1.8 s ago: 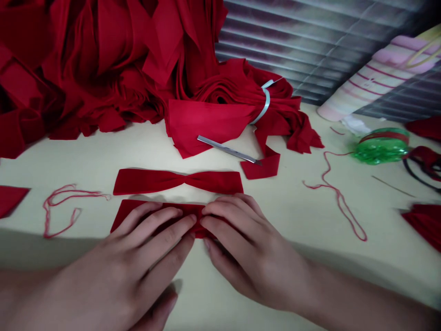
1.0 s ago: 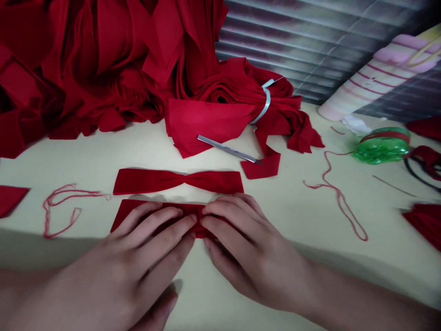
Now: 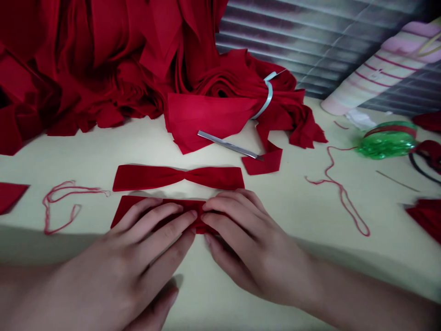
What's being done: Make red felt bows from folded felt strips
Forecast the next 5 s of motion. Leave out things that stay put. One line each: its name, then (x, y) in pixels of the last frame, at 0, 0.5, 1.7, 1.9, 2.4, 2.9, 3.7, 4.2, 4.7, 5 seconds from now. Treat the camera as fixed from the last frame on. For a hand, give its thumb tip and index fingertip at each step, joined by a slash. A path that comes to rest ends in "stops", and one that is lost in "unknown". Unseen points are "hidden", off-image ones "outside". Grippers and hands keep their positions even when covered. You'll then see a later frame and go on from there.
left hand: (175, 276)/(208, 233) (174, 277)/(205, 233) (178, 280)/(203, 241) (178, 281)/(202, 241) (178, 280)/(202, 239) (178, 283)/(198, 242) (178, 279)/(199, 239) (176, 278)/(204, 238) (177, 278)/(207, 237) (179, 278)/(208, 235)
right hand: (210, 232)/(202, 224) (212, 234)/(203, 228) (218, 228)/(209, 230) (222, 229)/(212, 235) (223, 234)/(208, 242) (219, 233)/(210, 239) (215, 237)/(205, 243) (219, 235)/(208, 242) (219, 234)/(208, 242) (219, 233)/(207, 235)

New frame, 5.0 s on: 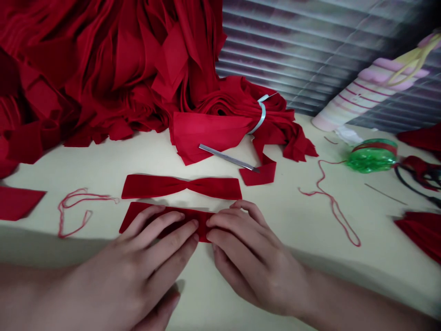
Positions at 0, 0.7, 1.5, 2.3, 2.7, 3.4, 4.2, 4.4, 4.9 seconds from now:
folded red felt strip: (190, 224) (190, 222) (184, 216) (181, 213) stops
left hand: (181, 283)/(208, 242) (173, 301)/(196, 243) (174, 308)/(192, 239) (171, 305)/(190, 236) (171, 304)/(190, 236) stops
right hand: (219, 240)/(208, 242) (196, 288)/(194, 234) (196, 287)/(191, 227) (199, 285)/(189, 226) (201, 284)/(188, 228) (201, 278)/(200, 222) (197, 284)/(194, 226) (198, 284)/(195, 223) (199, 281)/(197, 223)

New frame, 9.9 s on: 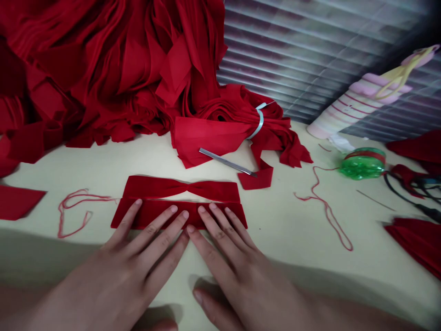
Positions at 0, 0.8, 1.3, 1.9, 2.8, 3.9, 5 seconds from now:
left hand: (170, 303)/(192, 242) (171, 307)/(193, 244) (175, 312)/(193, 244) (178, 315)/(195, 244) (178, 320)/(195, 243) (178, 317)/(195, 241) (175, 311)/(195, 240)

